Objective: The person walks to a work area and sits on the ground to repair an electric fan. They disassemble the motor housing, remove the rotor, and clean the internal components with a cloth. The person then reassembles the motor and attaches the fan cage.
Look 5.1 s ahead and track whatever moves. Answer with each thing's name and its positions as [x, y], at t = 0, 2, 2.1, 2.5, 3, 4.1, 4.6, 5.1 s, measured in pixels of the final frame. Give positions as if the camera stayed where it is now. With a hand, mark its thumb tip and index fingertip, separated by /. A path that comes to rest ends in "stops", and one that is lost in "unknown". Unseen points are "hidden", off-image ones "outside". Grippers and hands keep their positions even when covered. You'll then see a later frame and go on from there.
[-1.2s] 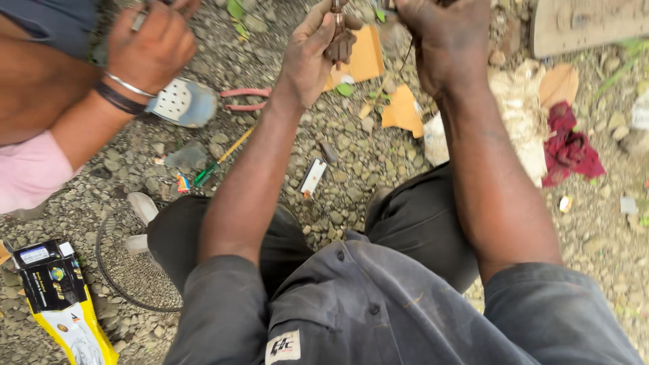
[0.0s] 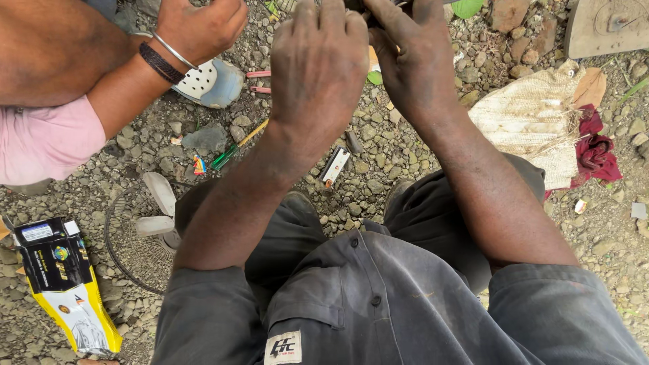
motor rotor with copper windings: hidden [470, 18] [485, 6] [432, 35] [403, 14] hidden hidden hidden
round metal motor end cap with wire: hidden [418, 30] [417, 23] outside outside [423, 27] [428, 22] [439, 15]
left hand: [349, 37]/[344, 29] [429, 58]/[417, 8] unknown
right hand: [373, 35]/outside [436, 22]/[445, 6] [427, 20]/[441, 2] [436, 8]/outside outside [423, 29]/[436, 18] [427, 29]/[434, 11] [440, 19]/[452, 15]

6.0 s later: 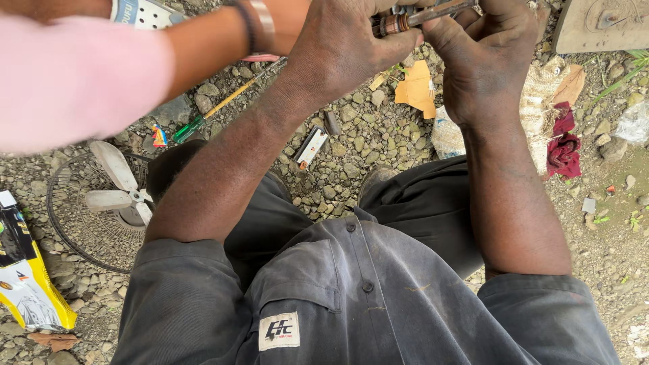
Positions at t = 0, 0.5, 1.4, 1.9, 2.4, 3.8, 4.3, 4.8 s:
motor rotor with copper windings: [398, 22] [343, 30] [393, 24] [421, 21] hidden [504, 8] [371, 154] [352, 191]
round metal motor end cap with wire: [416, 10] [442, 2] [440, 22] hidden hidden [441, 17] [334, 151] [321, 190]
left hand: [418, 38]/[408, 19] [371, 0]/[370, 12] [437, 67]/[432, 2] [434, 40]/[429, 16] [434, 37]/[449, 12] [459, 85]/outside [342, 195]/[341, 116] [329, 226]/[325, 157]
right hand: [429, 20]/outside [450, 3]/[474, 18] [438, 27]/[444, 7] [449, 18]/[455, 11] unknown

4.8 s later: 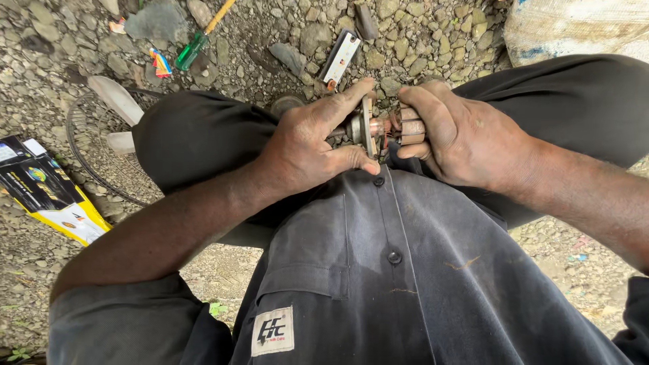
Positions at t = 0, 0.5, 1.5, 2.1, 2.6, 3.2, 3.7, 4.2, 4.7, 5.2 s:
motor rotor with copper windings: [408, 126] [402, 114] [395, 44] [405, 12] [413, 1] [343, 8] outside outside outside hidden
round metal motor end cap with wire: [365, 127] [360, 117] [362, 74] [358, 50] [366, 41] [318, 41] outside outside outside outside
left hand: [376, 173]/[370, 78] [369, 160]/[366, 68] [381, 123]/[357, 15] [364, 107]/outside [367, 96]/outside [307, 92]/outside outside outside outside outside
right hand: [404, 149]/[410, 87] [395, 142]/[405, 79] [390, 85]/[410, 11] [444, 48]/outside outside outside outside outside outside outside

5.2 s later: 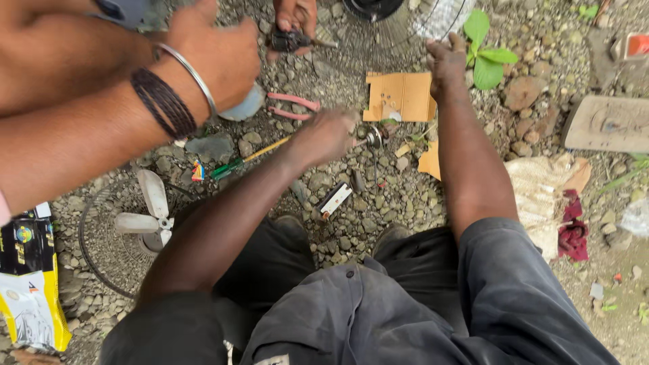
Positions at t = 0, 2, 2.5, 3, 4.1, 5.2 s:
wire fan cage with black motor housing: [377, 15] hidden [445, 61] [552, 127] [566, 177] [446, 149]

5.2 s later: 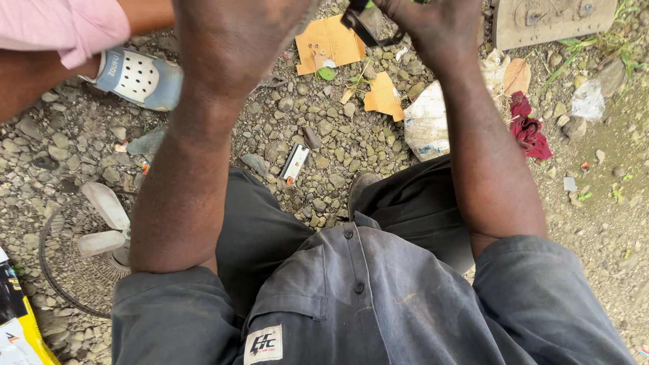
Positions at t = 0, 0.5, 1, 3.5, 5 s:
wire fan cage with black motor housing: [367, 18] outside outside [496, 14] outside

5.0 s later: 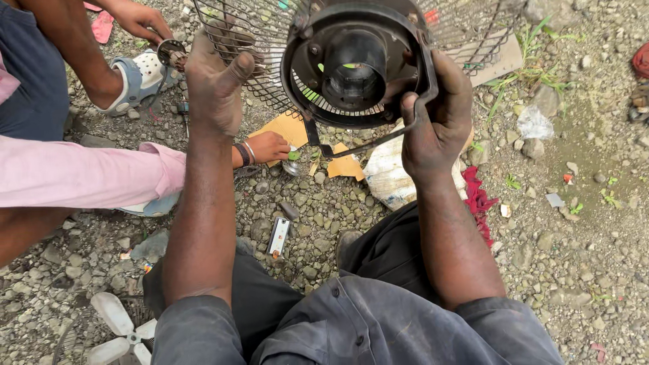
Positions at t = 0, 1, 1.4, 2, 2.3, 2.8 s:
wire fan cage with black motor housing: [353, 63] hidden hidden [451, 78] [452, 36] [384, 20]
small dark grey oblong piece: [289, 210] [289, 210] [290, 205] [291, 194] [291, 189] [342, 20]

